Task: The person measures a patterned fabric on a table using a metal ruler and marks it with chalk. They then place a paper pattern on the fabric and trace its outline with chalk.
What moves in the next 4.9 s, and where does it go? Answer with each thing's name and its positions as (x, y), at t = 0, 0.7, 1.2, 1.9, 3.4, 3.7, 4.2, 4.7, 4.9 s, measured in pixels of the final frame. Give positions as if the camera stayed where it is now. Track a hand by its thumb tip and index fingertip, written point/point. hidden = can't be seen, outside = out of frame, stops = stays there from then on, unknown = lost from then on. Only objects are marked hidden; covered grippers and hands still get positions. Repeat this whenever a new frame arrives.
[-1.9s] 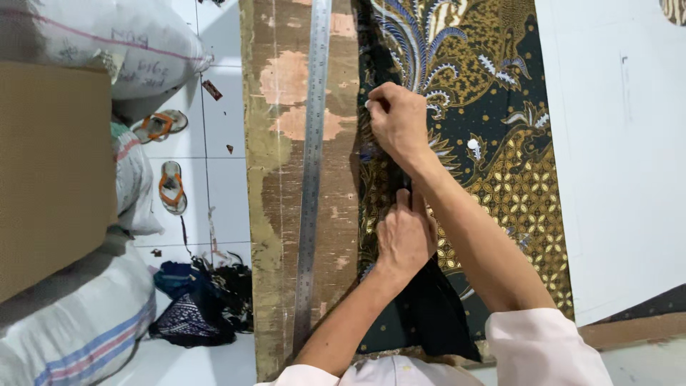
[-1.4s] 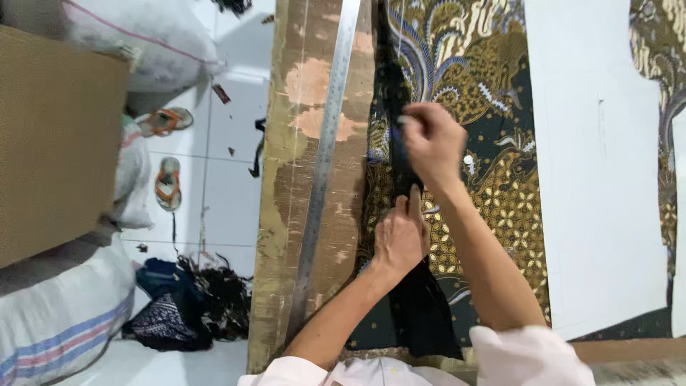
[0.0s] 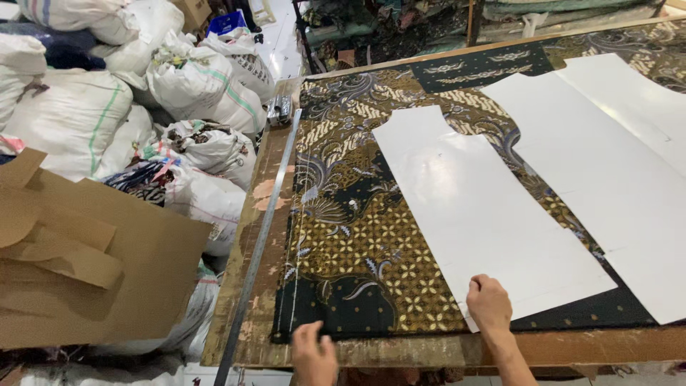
narrow white paper pattern: (477, 214) (477, 214) (477, 214) (477, 214) (482, 221) (477, 218) (395, 235) (369, 241) (371, 240)
left hand: (325, 337)/(318, 323) (427, 338)/(431, 328) (424, 341)/(425, 327) (337, 319)/(338, 310) (449, 276)/(446, 276) (455, 272)/(445, 264) (331, 280)/(329, 276) (302, 312)/(304, 305) (307, 316)/(308, 310)
right hand: (474, 281)/(474, 280) (551, 327)/(551, 325) (495, 297)/(493, 287) (357, 212)/(349, 207) (477, 289)/(481, 293) (620, 241)/(618, 251) (512, 286)/(506, 283) (441, 296)/(444, 294) (459, 291)/(446, 299)

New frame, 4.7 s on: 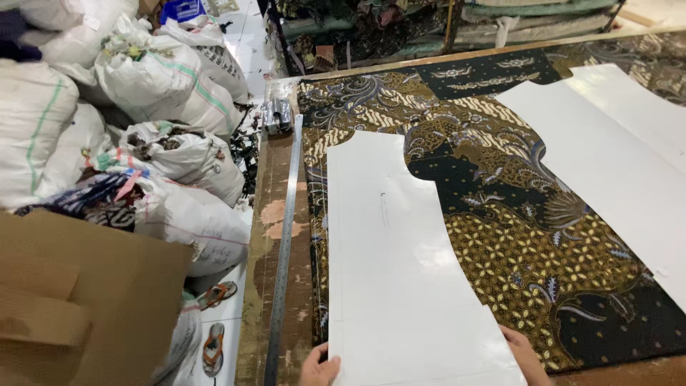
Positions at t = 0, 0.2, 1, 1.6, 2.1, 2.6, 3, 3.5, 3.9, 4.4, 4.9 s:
narrow white paper pattern: (394, 263) (396, 262) (391, 254) (384, 254) (393, 280) (408, 303) (426, 307) (428, 314) (421, 316) (394, 321) (401, 325)
left hand: (336, 357)/(334, 346) (339, 359)/(334, 348) (333, 361)/(328, 355) (333, 361)/(327, 358) (338, 357)/(328, 343) (309, 345)/(311, 344) outside/(345, 379) (338, 383)/(345, 374) (353, 358)/(347, 347) (335, 363)/(325, 360) (331, 362)/(325, 362)
right hand: (489, 327)/(487, 322) (511, 323)/(493, 329) (490, 341)/(490, 334) (484, 339)/(483, 331) (482, 327)/(482, 317) (485, 303)/(482, 295) (519, 280)/(518, 290) (519, 318)/(506, 312) (511, 314)/(507, 314) (486, 347)/(492, 350) (483, 348)/(491, 350)

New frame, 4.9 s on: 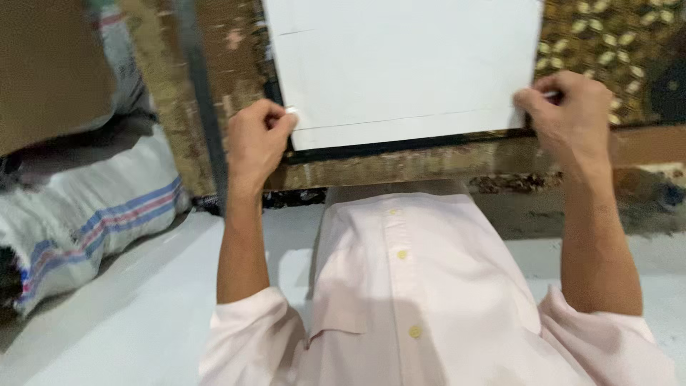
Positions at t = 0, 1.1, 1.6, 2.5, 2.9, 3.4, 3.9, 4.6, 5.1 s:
narrow white paper pattern: (402, 54) (416, 59) (449, 61) (421, 63) (406, 68) (395, 64) (400, 44) outside outside
left hand: (291, 117)/(283, 116) (274, 122)/(281, 110) (291, 140)/(284, 139) (296, 111)/(290, 115) (284, 118)/(278, 123) (291, 116)/(281, 118) (287, 119)/(278, 122) stops
right hand: (521, 95)/(531, 98) (551, 83)/(547, 89) (580, 69)/(581, 74) (546, 75)/(544, 84) (531, 91)/(531, 98) (525, 89)/(525, 93) (523, 91)/(527, 94) (513, 97)/(522, 101) (513, 96)/(518, 104)

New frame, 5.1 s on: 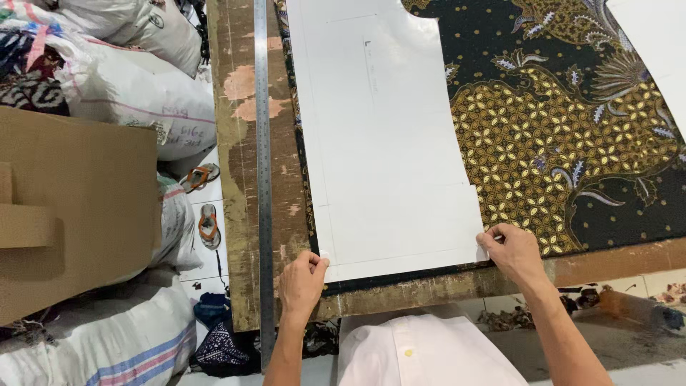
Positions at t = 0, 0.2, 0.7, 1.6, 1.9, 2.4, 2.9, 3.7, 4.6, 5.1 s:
narrow white paper pattern: (381, 129) (378, 131) (382, 129) (386, 199) (368, 201) (370, 207) (403, 207) (390, 131) (389, 121) (400, 145)
long metal ruler: (263, 145) (263, 145) (263, 145) (263, 145) (263, 145) (263, 145) (263, 145) (263, 145) (263, 145) (210, 164)
left hand: (325, 261)/(318, 265) (325, 262)/(318, 267) (324, 260)/(318, 266) (326, 263)/(317, 264) (324, 262)/(316, 264) (325, 263)/(316, 263) (317, 254)/(312, 256) (333, 261)/(323, 237) (319, 264)/(310, 238) (198, 286)/(200, 272)
right hand: (481, 237)/(487, 242) (480, 237)/(487, 239) (480, 237)/(488, 240) (486, 234)/(492, 234) (482, 234)/(488, 237) (484, 238)/(490, 237) (484, 237)/(490, 238) (483, 238)/(490, 241) (490, 221)/(487, 213) (212, 188)/(207, 180)

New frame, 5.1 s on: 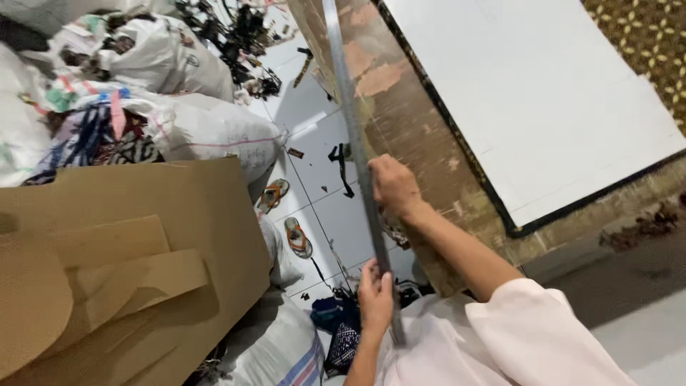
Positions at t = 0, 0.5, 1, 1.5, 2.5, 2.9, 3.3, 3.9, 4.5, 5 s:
narrow white paper pattern: (525, 86) (525, 86) (525, 86) (525, 86) (486, 104) (490, 95) (501, 99) (501, 96) (497, 110) (494, 100)
long metal ruler: (359, 150) (398, 148) (394, 148) (378, 93) (370, 136) stops
left hand: (389, 270)/(380, 258) (443, 273)/(429, 274) (312, 106)/(310, 107) outside outside outside outside outside outside outside
right hand: (374, 170)/(370, 163) (398, 157)/(398, 152) (401, 135)/(400, 129) (368, 22)/(368, 19) outside outside outside outside outside outside

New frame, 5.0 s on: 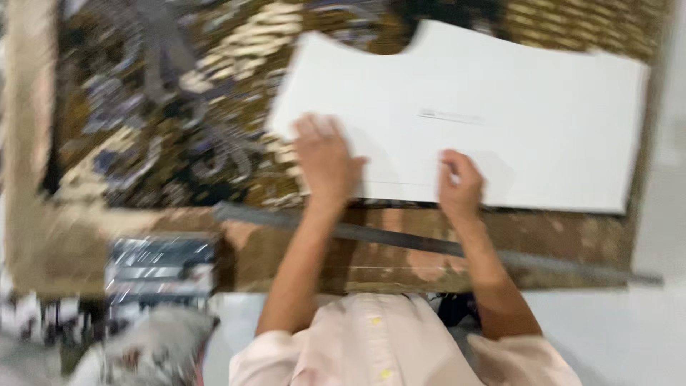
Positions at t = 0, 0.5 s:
narrow white paper pattern: (466, 123) (417, 136)
left hand: (364, 161)/(325, 122) (326, 165)/(297, 129)
right hand: (444, 163)/(442, 155) (582, 226)/(580, 220)

